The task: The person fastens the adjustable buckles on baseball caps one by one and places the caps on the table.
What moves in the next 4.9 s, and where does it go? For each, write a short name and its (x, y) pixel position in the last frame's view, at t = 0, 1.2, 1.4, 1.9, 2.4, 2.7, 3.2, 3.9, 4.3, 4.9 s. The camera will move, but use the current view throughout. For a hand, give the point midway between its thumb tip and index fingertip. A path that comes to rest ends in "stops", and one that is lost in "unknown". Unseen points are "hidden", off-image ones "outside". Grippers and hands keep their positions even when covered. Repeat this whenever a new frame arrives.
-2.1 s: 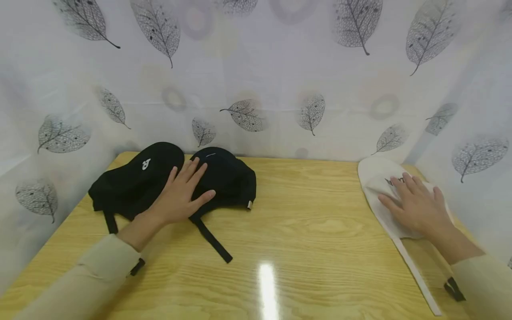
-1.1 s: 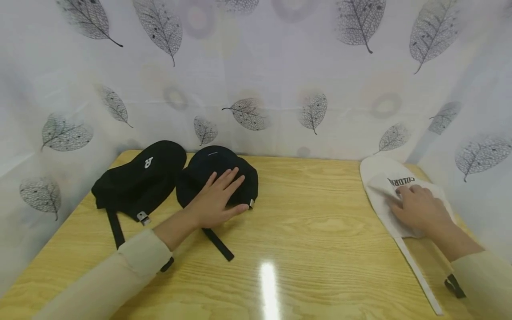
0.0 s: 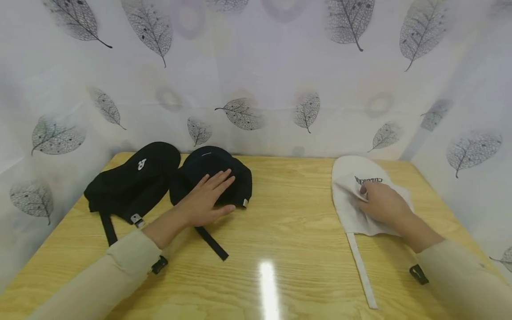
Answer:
white baseball cap with lettering: (366, 196) (324, 196) (322, 195) (321, 197) (318, 195) (314, 195) (304, 194) (294, 194) stops
navy baseball cap: (211, 180) (211, 181) (211, 181) (206, 183) (201, 182) (197, 181) (189, 180) (185, 180) stops
right hand: (358, 198) (309, 195) (309, 199) (307, 201) (305, 205) (303, 206) (296, 207) (288, 209) (293, 208) (319, 213)

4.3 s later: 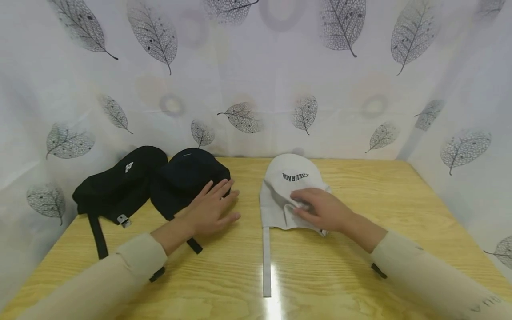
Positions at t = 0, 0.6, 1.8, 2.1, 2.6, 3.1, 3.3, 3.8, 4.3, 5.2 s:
white baseball cap with lettering: (294, 192) (292, 192) (289, 190) (288, 188) (285, 188) (283, 189) (281, 190) (278, 189) (275, 186) (270, 185)
left hand: (239, 203) (248, 209) (253, 233) (252, 230) (247, 225) (244, 223) (245, 223) (242, 230) (250, 220) (242, 215)
right hand: (293, 205) (318, 209) (306, 229) (307, 229) (298, 230) (294, 231) (293, 234) (293, 232) (293, 220) (282, 216)

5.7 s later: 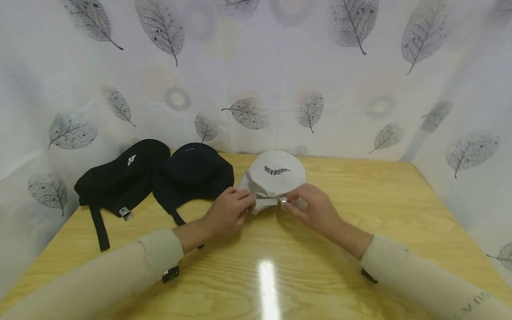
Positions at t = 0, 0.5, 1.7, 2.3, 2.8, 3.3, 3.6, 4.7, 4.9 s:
left hand: (248, 208) (254, 211) (259, 209) (252, 205) (255, 206) (256, 208) stops

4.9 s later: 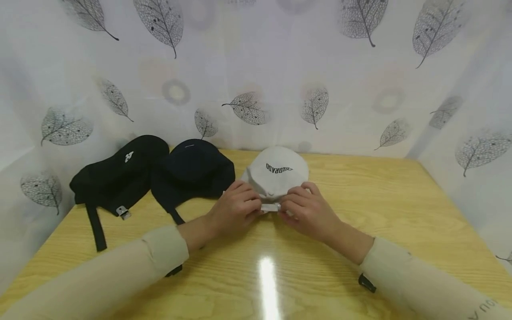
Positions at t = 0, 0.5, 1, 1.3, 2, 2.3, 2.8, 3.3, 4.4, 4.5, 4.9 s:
right hand: (281, 212) (280, 212) (279, 212) (279, 213) (278, 214) (278, 214) (277, 214) (276, 216) (275, 217) stops

